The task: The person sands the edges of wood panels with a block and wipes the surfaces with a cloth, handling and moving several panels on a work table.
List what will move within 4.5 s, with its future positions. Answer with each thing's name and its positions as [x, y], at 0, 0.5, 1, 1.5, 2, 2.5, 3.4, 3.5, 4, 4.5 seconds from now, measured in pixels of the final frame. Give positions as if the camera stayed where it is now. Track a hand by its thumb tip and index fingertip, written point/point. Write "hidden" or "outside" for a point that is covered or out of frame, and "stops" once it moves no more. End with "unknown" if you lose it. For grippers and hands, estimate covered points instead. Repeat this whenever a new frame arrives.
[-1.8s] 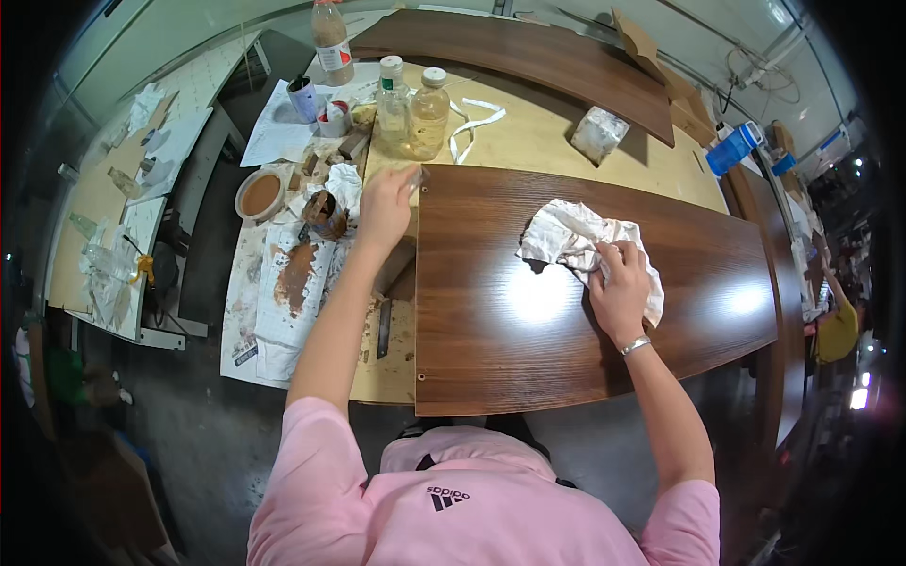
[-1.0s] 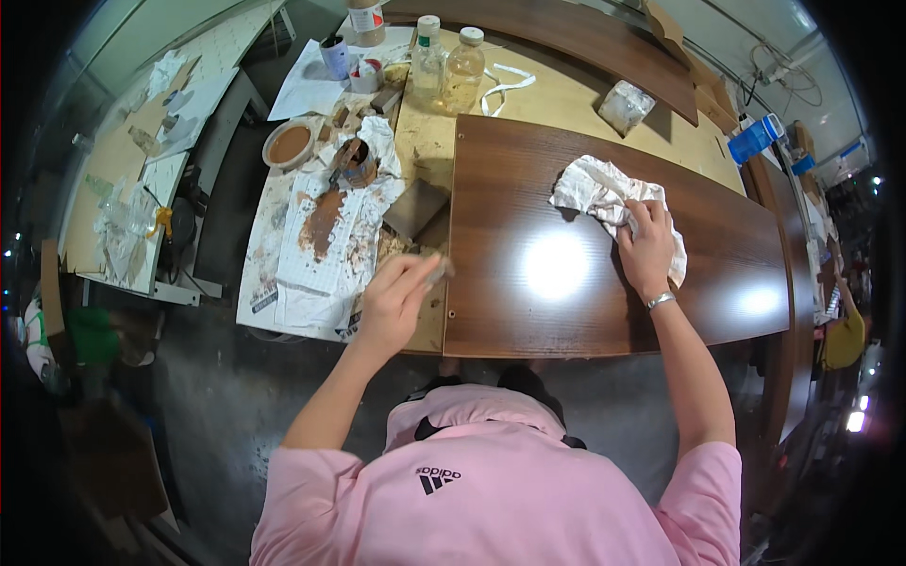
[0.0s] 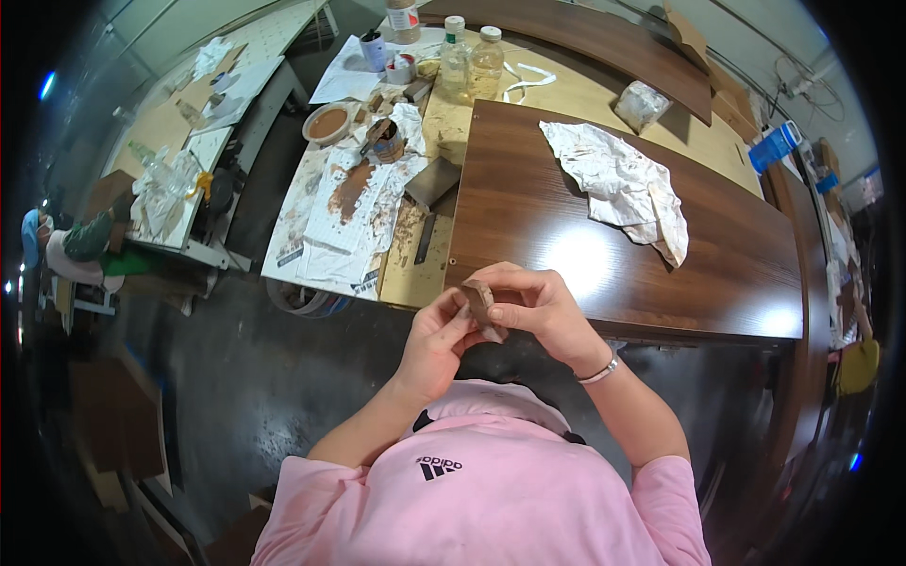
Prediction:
stained white cloth: [620, 184] [620, 184] [620, 184] [620, 184] [620, 184] [620, 184] [620, 184] [620, 184] [620, 184] [608, 168]
small sanding block: [481, 308] [422, 184] [411, 162] [411, 166] [409, 152] [408, 145] [402, 145] [404, 147] [394, 152] [444, 151]
flat stirring stick: [374, 137] [394, 140] [394, 140] [392, 139] [393, 144] [385, 137] [397, 140] [399, 142] [379, 132] [379, 132]
left hand: [469, 305]/[480, 299] [377, 151]/[372, 153] [382, 135]/[380, 135] [391, 137]/[388, 133] [386, 144]/[382, 141] [364, 141]/[363, 143] [383, 149]/[383, 151] [381, 151]/[381, 153] [383, 157]/[399, 150] [440, 163]/[442, 152]
right hand: [490, 313]/[472, 284] [424, 175]/[425, 168] [415, 159]/[415, 157] [415, 163]/[416, 164] [413, 146]/[413, 151] [412, 139]/[409, 144] [411, 143]/[403, 146] [413, 142]/[405, 147] [405, 150]/[399, 155] [588, 186]/[592, 145]

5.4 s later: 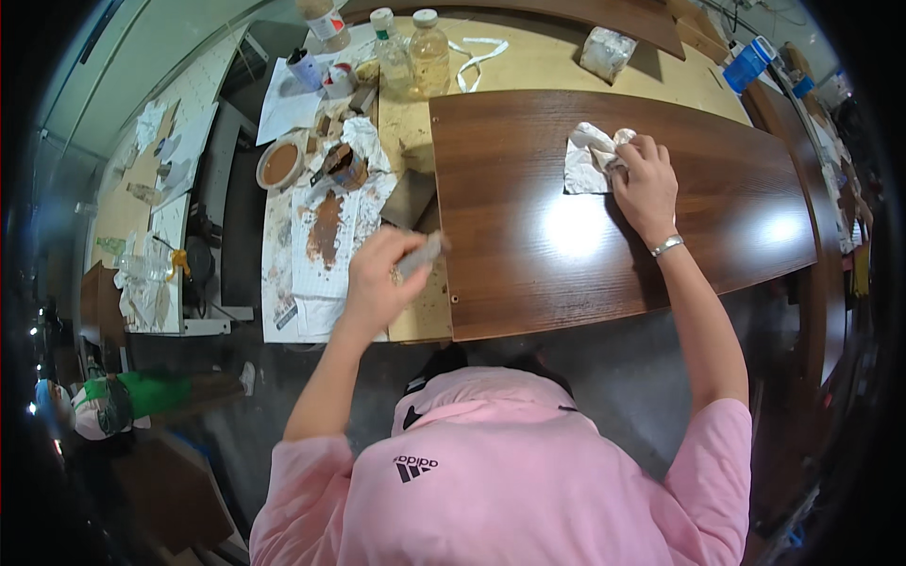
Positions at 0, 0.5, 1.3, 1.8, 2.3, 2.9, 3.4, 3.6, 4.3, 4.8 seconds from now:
stained white cloth: [600, 160] [592, 158] [633, 203] [544, 236] [478, 288] [462, 144] [407, 316] [397, 324] [377, 225] [587, 148]
small sanding block: [420, 255] [428, 349] [587, 245] [665, 183] [654, 195] [664, 204] [471, 83] [436, 94] [540, 90] [707, 115]
left hand: [424, 270]/[421, 249] [428, 364]/[423, 345] [581, 258]/[577, 210] [629, 277]/[635, 237] [450, 304]/[472, 276] [436, 155]/[448, 125] [389, 314]/[389, 299] [384, 323]/[379, 309] [360, 231]/[358, 216] [580, 141]/[585, 124]
right hand: [624, 166]/[620, 152] [615, 167]/[616, 157] [620, 239]/[587, 243] [665, 189]/[660, 184] [654, 203]/[652, 202] [665, 214]/[662, 208] [475, 89]/[480, 86] [440, 98]/[448, 99] [545, 97]/[547, 97] [707, 119]/[709, 120]

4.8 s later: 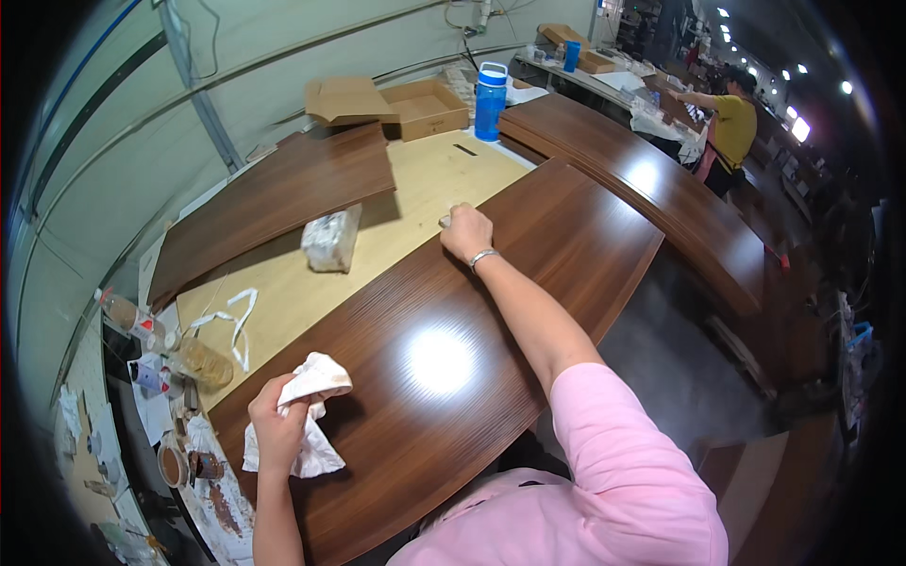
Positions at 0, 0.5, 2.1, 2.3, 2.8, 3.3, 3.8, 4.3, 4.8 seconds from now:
stained white cloth: [309, 403] [382, 307] [463, 236] [462, 238] [455, 234] [530, 195] [639, 259] [496, 244] [486, 246]
small sanding block: [446, 221] [544, 157] [547, 159] [550, 166] [608, 207] [679, 246] [688, 253] [642, 283] [650, 247]
left hand: [302, 399]/[298, 381] [407, 301]/[398, 277] [470, 209]/[465, 213] [469, 211]/[463, 215] [463, 208]/[458, 215] [551, 192]/[548, 175] [635, 266]/[638, 250] [490, 236]/[490, 222] [482, 236]/[480, 224]
right hand: [448, 227]/[453, 223] [544, 159]/[548, 158] [545, 159]/[550, 161] [550, 167]/[550, 167] [615, 211]/[607, 204] [684, 257]/[676, 246] [687, 262]/[690, 252] [639, 289]/[643, 276] [650, 252]/[654, 245]

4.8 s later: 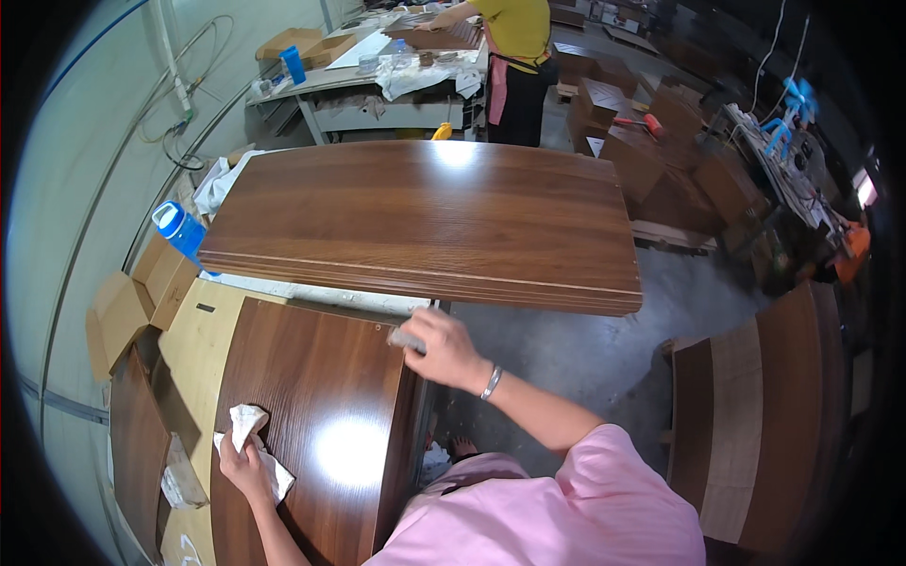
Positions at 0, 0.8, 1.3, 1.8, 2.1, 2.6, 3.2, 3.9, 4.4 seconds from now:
stained white cloth: [253, 447] [392, 396] [394, 374] [352, 431] [269, 453] [271, 453] [271, 450] [360, 360] [250, 531]
small sanding block: [406, 340] [480, 358] [487, 352] [463, 357] [408, 392] [409, 395] [420, 377] [458, 350] [407, 413]
left hand: [243, 443]/[234, 431] [396, 407]/[415, 379] [401, 379]/[408, 347] [348, 438]/[342, 420] [273, 455]/[258, 439] [276, 448]/[261, 434] [277, 442]/[261, 427] [373, 351]/[369, 321] [244, 521]/[228, 511]
right hand: [411, 344]/[410, 335] [479, 366]/[480, 347] [485, 361]/[488, 344] [462, 364]/[463, 348] [408, 401]/[410, 385] [409, 399]/[404, 383] [417, 379]/[412, 364] [459, 357]/[459, 340] [407, 420]/[400, 404]

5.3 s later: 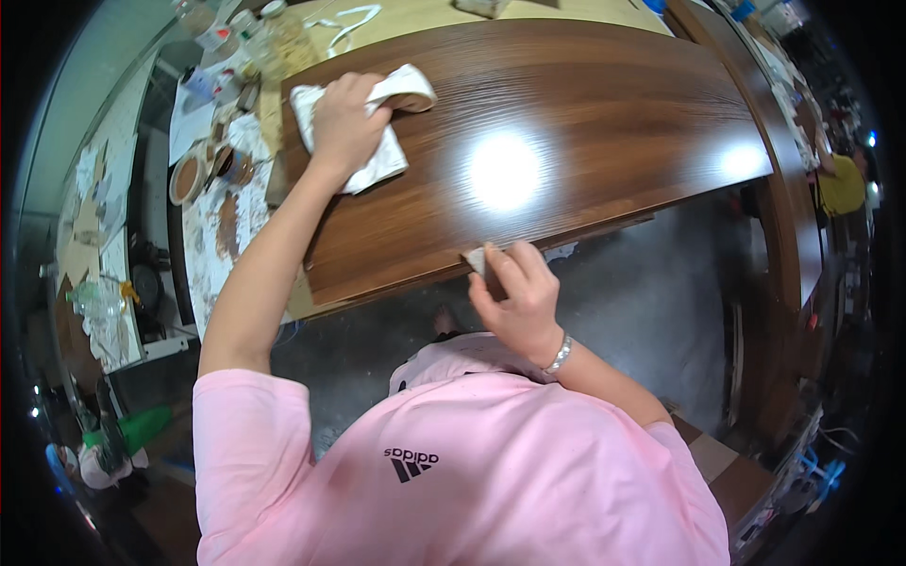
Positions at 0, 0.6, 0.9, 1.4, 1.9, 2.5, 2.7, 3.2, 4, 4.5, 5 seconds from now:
stained white cloth: [365, 127] [376, 117] [368, 125] [367, 119] [365, 120] [452, 156] [562, 175] [479, 229] [262, 307] [465, 194] [432, 191]
small sanding block: [480, 265] [332, 303] [398, 283] [476, 246] [632, 217] [653, 136] [654, 111] [637, 120] [667, 124] stops
left hand: [384, 105]/[382, 83] [399, 95]/[396, 74] [378, 113]/[378, 91] [377, 110]/[379, 85] [373, 109]/[376, 86] [461, 147]/[491, 110] [598, 207]/[626, 179] [516, 256]/[545, 219] [218, 304]/[212, 278] [545, 178]/[548, 131] [519, 193]/[530, 151]
right hand: [481, 277]/[489, 249] [348, 315]/[337, 296] [409, 298]/[412, 280] [477, 259]/[487, 244] [627, 217]/[635, 216] [651, 134]/[650, 142] [652, 109]/[647, 120] [639, 117]/[637, 130] [667, 124]/[663, 122] stops

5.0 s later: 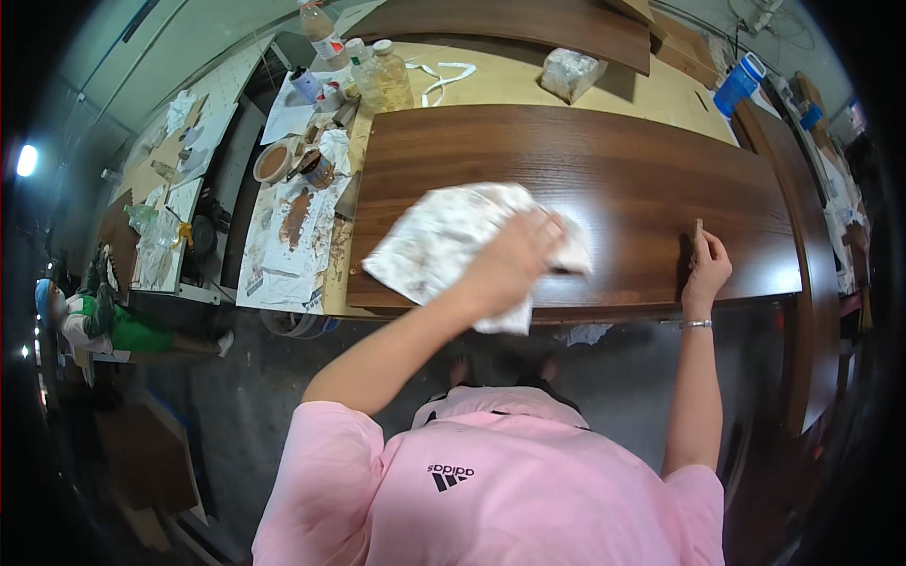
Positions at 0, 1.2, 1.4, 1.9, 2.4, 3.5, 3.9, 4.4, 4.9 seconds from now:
stained white cloth: [471, 248] [341, 245] [364, 246] [317, 299] [330, 292] [480, 287] [542, 274] [473, 212] [468, 209]
small sanding block: [699, 233] [700, 229] [698, 228] [700, 229] [679, 227] [685, 219] [677, 278] [627, 308] [654, 311]
left hand: [545, 268]/[562, 233] [349, 224]/[348, 197] [369, 250]/[378, 218] [313, 271]/[307, 258] [339, 253]/[337, 232] [511, 323]/[549, 293] [533, 248]/[574, 222] [512, 199]/[533, 181] [507, 201]/[525, 181]
right hand: [698, 231]/[695, 230] [698, 229]/[695, 227] [699, 228]/[696, 224] [701, 227]/[699, 225] [680, 224]/[676, 235] [685, 219]/[679, 225] [673, 277]/[680, 275] [624, 311]/[639, 302] [644, 312]/[657, 306]

